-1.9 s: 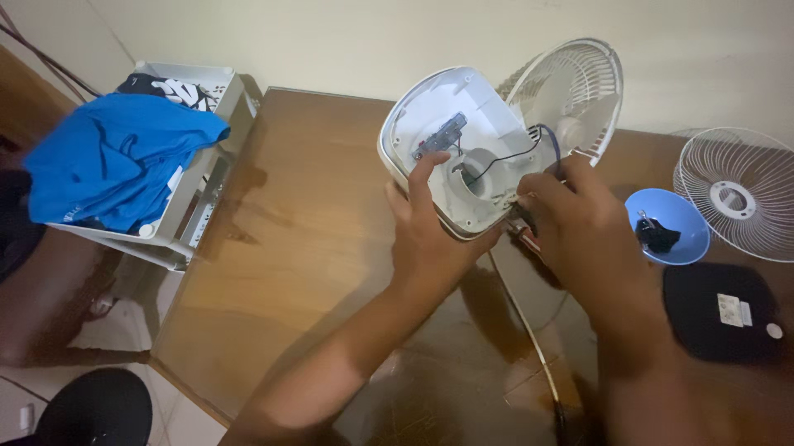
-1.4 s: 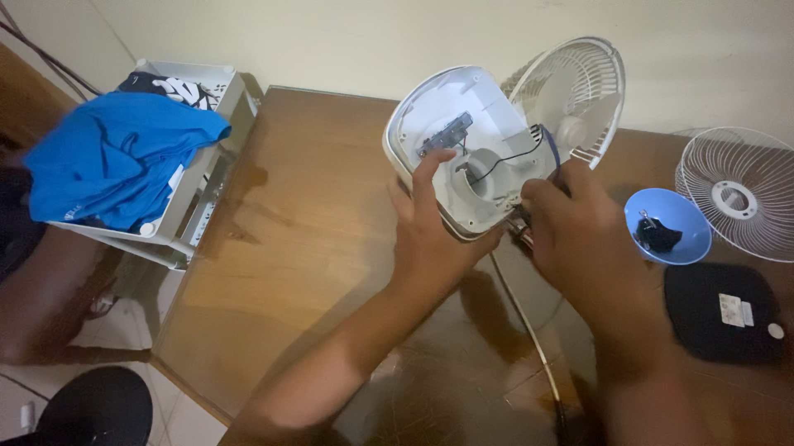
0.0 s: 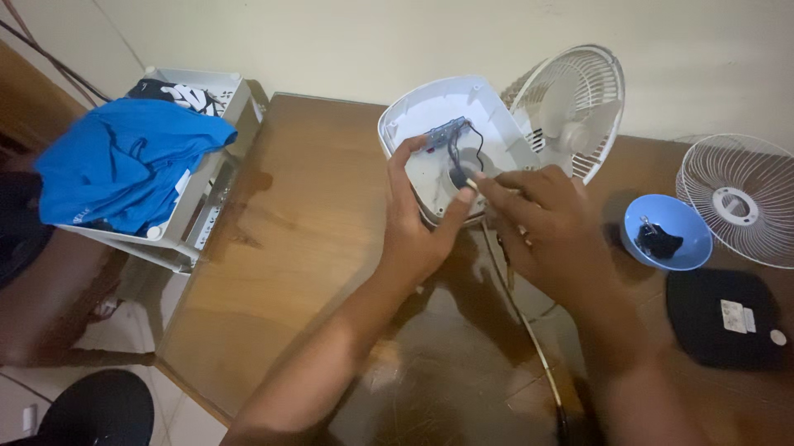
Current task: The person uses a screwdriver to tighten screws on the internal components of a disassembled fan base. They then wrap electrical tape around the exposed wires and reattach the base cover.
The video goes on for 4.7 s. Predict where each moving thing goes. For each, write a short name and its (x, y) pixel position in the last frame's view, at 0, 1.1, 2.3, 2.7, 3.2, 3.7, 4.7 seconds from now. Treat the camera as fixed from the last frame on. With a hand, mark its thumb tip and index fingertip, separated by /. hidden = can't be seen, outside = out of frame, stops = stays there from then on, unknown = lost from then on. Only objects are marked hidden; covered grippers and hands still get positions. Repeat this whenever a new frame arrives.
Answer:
white desk fan: (457, 149) (463, 159) (468, 162) (466, 161) (466, 164) (473, 170) (492, 181)
left hand: (466, 192)/(416, 135) (428, 197)/(424, 145) (433, 200)/(468, 169) (431, 203)/(457, 168) (426, 201)/(457, 170) (435, 183)/(444, 157) (451, 224)/(458, 169)
right hand: (494, 211)/(475, 175) (480, 213)/(469, 195) (488, 226)/(457, 192) (486, 228)/(466, 201) (483, 211)/(489, 164) (550, 182)/(539, 149) (655, 263)/(667, 267)

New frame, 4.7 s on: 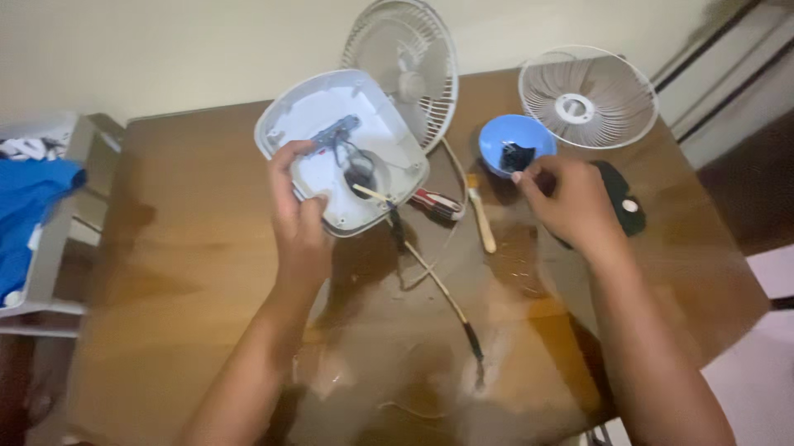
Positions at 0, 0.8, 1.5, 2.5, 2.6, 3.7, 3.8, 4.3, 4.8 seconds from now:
white desk fan: (342, 149) (344, 151) (339, 157) (345, 162) (327, 178) (346, 155) (344, 154) (354, 156) (347, 153)
black fan base cover: (617, 198) (558, 190) (584, 171) (400, 67) (378, 83) (365, 143) (365, 145) (361, 154) (350, 151)
left hand: (320, 200)/(308, 148) (330, 206)/(310, 154) (305, 195)/(296, 152) (276, 153)/(291, 118) (261, 153)/(290, 110) (241, 154)/(287, 92) (254, 156)/(281, 97) (323, 168)/(277, 95) (308, 169)/(289, 113)
right hand: (517, 178)/(530, 179) (521, 226)/(550, 186) (635, 139)/(637, 120) outside outside (326, 82)/(333, 67) (326, 85)/(334, 67) (331, 89)/(339, 75) (370, 129)/(374, 86)

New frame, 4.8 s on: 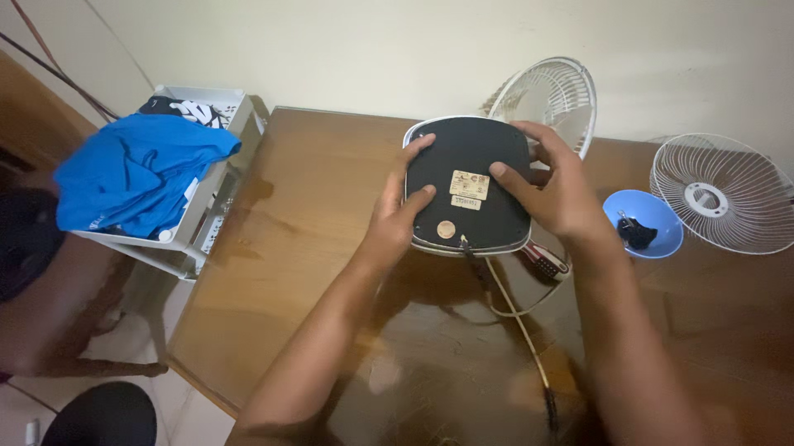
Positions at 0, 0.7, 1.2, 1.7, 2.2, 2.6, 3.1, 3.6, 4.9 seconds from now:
white desk fan: (469, 186) (468, 184) (467, 184) (450, 189) (446, 175) (449, 169) (445, 169) (451, 177) (434, 199)
black fan base cover: (468, 183) (468, 182) (466, 184) (449, 191) (446, 175) (449, 169) (445, 170) (450, 178) (433, 210)
left hand: (432, 191)/(432, 138) (425, 188)/(435, 133) (438, 192)/(438, 138) (426, 200)/(400, 170) (428, 189)/(408, 163) (431, 198)/(407, 167) (429, 198)/(402, 161) (439, 210)/(407, 164) (421, 215)/(389, 179)
right hand: (498, 170)/(512, 132) (496, 163)/(509, 143) (500, 169)/(513, 148) (478, 182)/(492, 151) (480, 208)/(491, 161) (477, 203)/(487, 159) (469, 205)/(488, 157) (469, 216)/(487, 167) (453, 237)/(470, 200)

